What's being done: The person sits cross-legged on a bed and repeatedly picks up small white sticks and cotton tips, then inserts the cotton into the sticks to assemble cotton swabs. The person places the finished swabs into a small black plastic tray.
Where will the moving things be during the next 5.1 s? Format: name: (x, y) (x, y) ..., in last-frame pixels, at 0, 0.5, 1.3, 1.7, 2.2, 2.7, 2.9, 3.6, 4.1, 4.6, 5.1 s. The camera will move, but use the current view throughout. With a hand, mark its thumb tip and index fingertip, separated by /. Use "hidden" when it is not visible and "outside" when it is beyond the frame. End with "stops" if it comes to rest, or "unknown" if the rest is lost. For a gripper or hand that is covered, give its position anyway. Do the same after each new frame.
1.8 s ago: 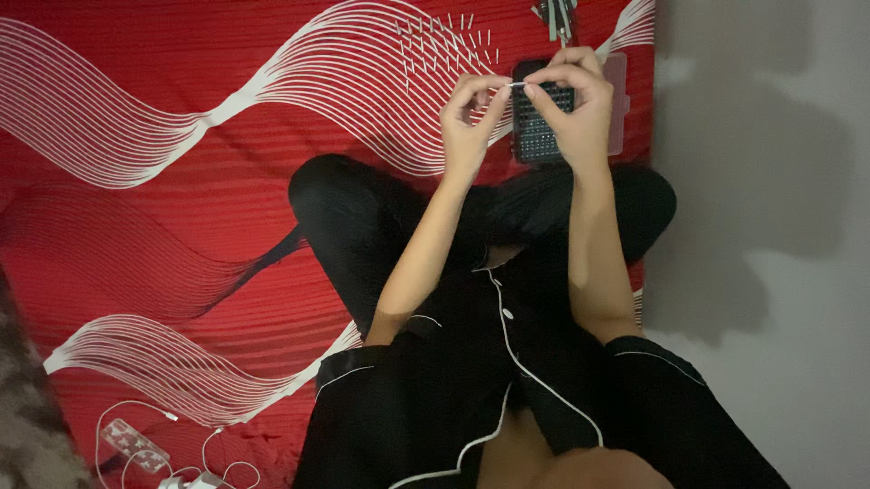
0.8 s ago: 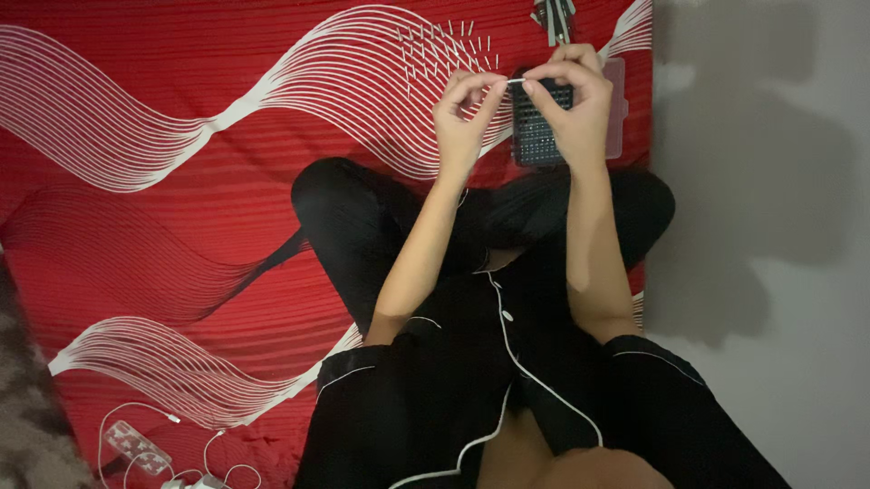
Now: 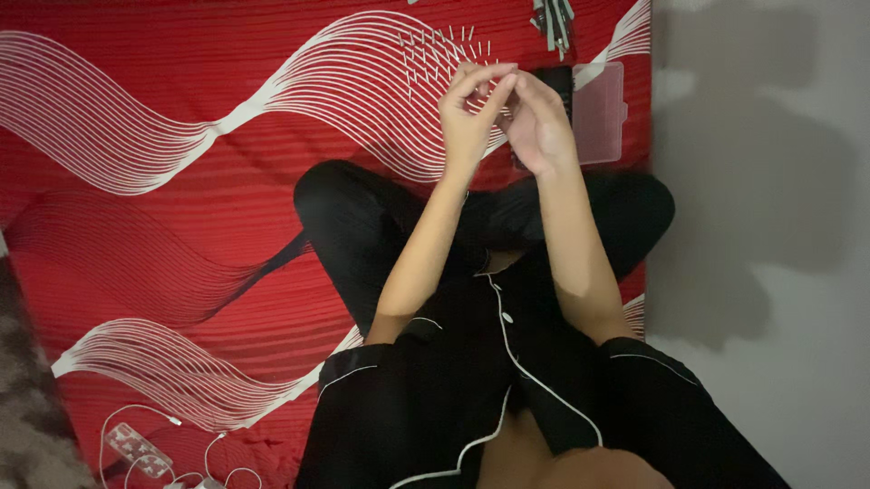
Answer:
small silver screwdriver bit: (517, 72) (521, 76) (452, 83) (431, 84) stops
left hand: (513, 84)/(510, 65) (516, 87)/(512, 69) (396, 88)/(396, 84) (379, 83)/(384, 75) (384, 81)/(391, 74) (384, 80)/(391, 71) (385, 80)/(393, 73) (386, 81)/(391, 75) (499, 106)/(497, 99) (525, 113)/(522, 106) (521, 113)/(519, 105)
right hand: (524, 81)/(508, 74) (528, 82)/(516, 75) (457, 71)/(464, 67) (445, 76)/(446, 75) (445, 72)/(447, 72) (443, 71)/(444, 70) (442, 66)/(444, 64) (562, 74)/(569, 68) (550, 118)/(551, 112) (545, 115)/(548, 113) (545, 107)/(551, 105)

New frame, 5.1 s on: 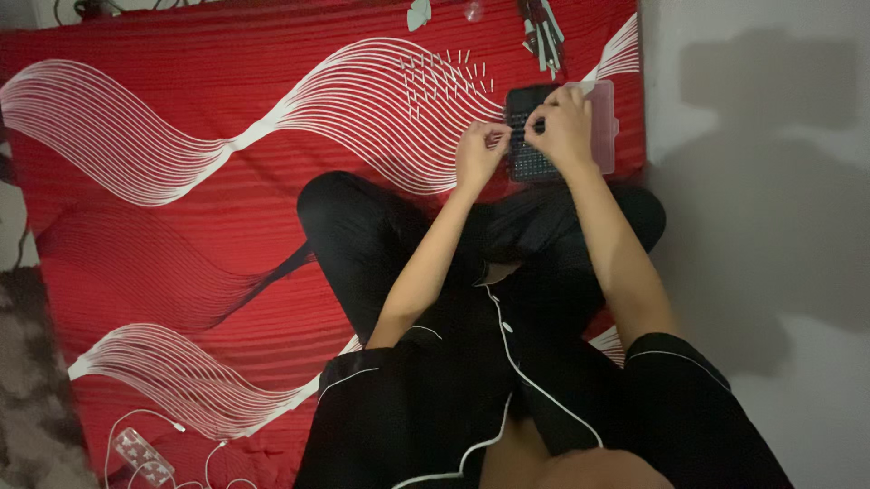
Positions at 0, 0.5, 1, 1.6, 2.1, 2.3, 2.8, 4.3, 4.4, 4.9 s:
small silver screwdriver bit: (519, 129) (515, 114) (507, 107) (500, 96) (497, 93) stops
left hand: (508, 137)/(505, 130) (508, 124)/(510, 119) (499, 113)/(500, 107) (495, 105)/(494, 93) (492, 103)/(490, 90) (487, 101)/(486, 91) (491, 104)/(488, 93) (491, 99)/(489, 87) stops
right hand: (529, 132)/(534, 129) (525, 114)/(526, 110) (513, 108)/(507, 107) (507, 101)/(493, 99) (503, 99)/(489, 98) (500, 92)/(497, 88) (494, 96)/(499, 85) (506, 90)/(498, 88) stops

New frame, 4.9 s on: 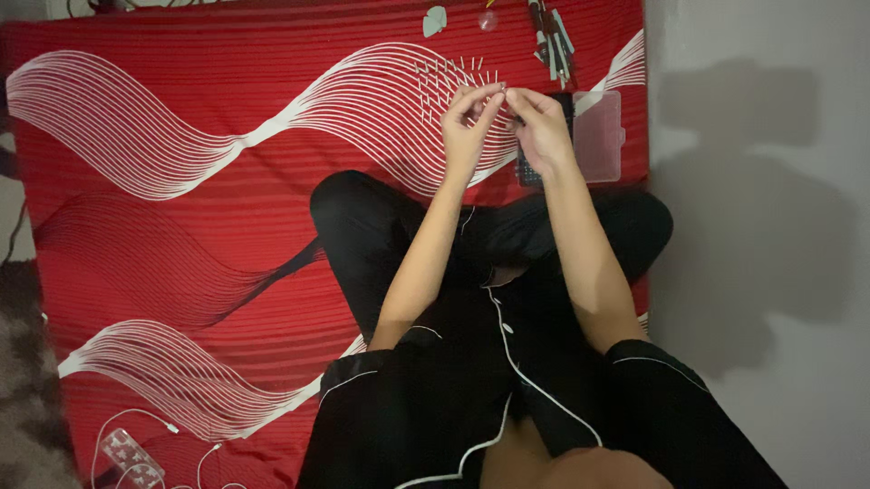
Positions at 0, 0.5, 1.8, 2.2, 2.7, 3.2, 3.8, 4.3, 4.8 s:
small silver screwdriver bit: (504, 90) (501, 92) (483, 105) (464, 99) (452, 102) (451, 102) (448, 104) (444, 118) (444, 118)
left hand: (500, 100)/(498, 86) (493, 100)/(492, 87) (478, 116)/(480, 110) (421, 118)/(420, 113) (422, 115)/(422, 110) (425, 115)/(426, 110) (425, 118)/(426, 113) (419, 126)/(418, 121) (522, 147)/(520, 138)
right hand: (515, 93)/(505, 93) (511, 97)/(505, 96) (490, 105)/(494, 97) (469, 98)/(474, 94) (458, 97)/(464, 94) (456, 98)/(462, 95) (455, 96)/(463, 93) (563, 89)/(573, 86) (565, 139)/(567, 135)

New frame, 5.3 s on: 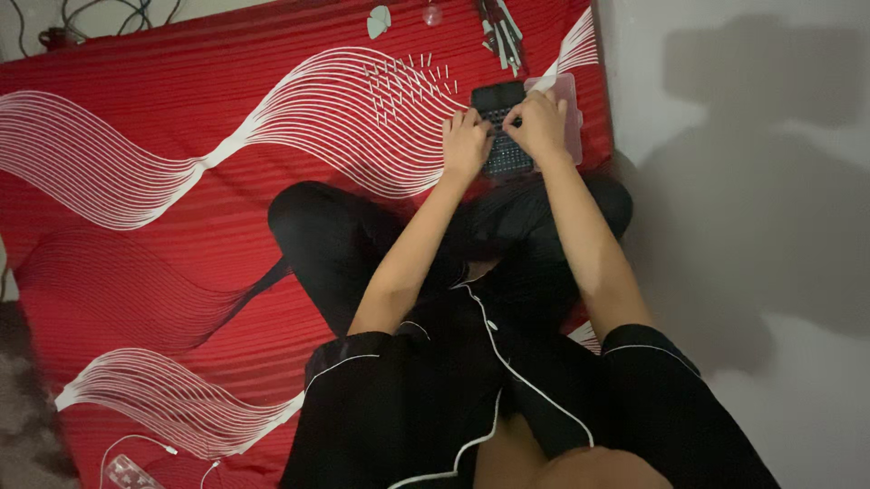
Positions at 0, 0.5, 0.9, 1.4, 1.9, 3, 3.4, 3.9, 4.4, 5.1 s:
small silver screwdriver bit: hidden hidden (496, 119) (487, 106) (477, 95) (466, 82) (470, 72) (470, 75) (469, 80) (472, 73)
left hand: (491, 138)/(490, 130) (492, 132)/(490, 128) (488, 118)/(485, 114) (478, 108)/(481, 106) (471, 101)/(478, 97) (450, 91)/(463, 83) (437, 82)/(471, 72) (465, 86)/(468, 75) (471, 95)/(471, 89) (435, 79)/(481, 80)
right hand: (508, 129)/(510, 126) (506, 130)/(508, 126) (502, 128)/(504, 118) (491, 113)/(497, 103) (478, 97)/(482, 88) (473, 86)/(475, 77) (475, 77)/(477, 71) (471, 82)/(470, 78) (467, 82)/(471, 68) (471, 66)/(473, 66)

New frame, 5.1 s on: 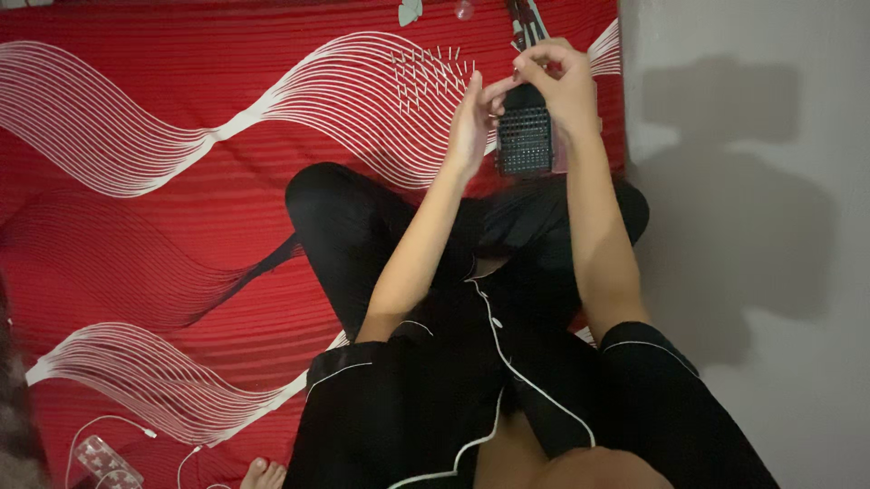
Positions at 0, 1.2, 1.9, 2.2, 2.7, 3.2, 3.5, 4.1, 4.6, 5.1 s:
small silver screwdriver bit: (517, 72) (517, 72) (512, 71) (492, 71) (459, 93) (452, 88) (447, 98) (446, 106) (445, 102) hidden
left hand: (475, 73)/(520, 80) (463, 71)/(513, 73) (461, 69)/(508, 69) (435, 75)/(477, 71) (362, 84)/(396, 66) (369, 85)/(394, 65) (368, 85)/(394, 64) (369, 84)/(396, 66) (372, 84)/(397, 66) (415, 83)/(423, 73)
right hand: (519, 65)/(520, 65) (528, 71)/(528, 70) (521, 70)/(521, 66) (503, 67)/(505, 64) (461, 90)/(466, 86) (453, 86)/(457, 83) (449, 98)/(454, 95) (449, 102)/(458, 104) (446, 99)/(457, 104) (499, 95)/(508, 92)

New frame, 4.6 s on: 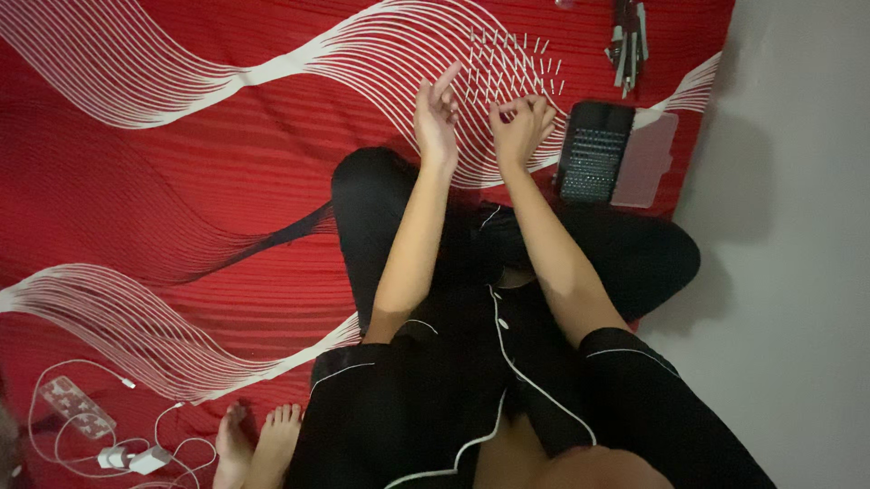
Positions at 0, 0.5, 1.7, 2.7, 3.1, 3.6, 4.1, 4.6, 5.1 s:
small silver screwdriver bit: hidden hidden (571, 149) (612, 115) (611, 110) stops
left hand: (426, 81)/(455, 65) (474, 91)/(483, 81) (564, 156)/(566, 143) (562, 101)/(605, 119) (562, 97)/(605, 117) (563, 97)/(608, 116) stops
right hand: (492, 106)/(503, 114) (552, 116)/(563, 116) (578, 150)/(583, 147) (621, 121)/(624, 116) (621, 117)/(622, 112) stops

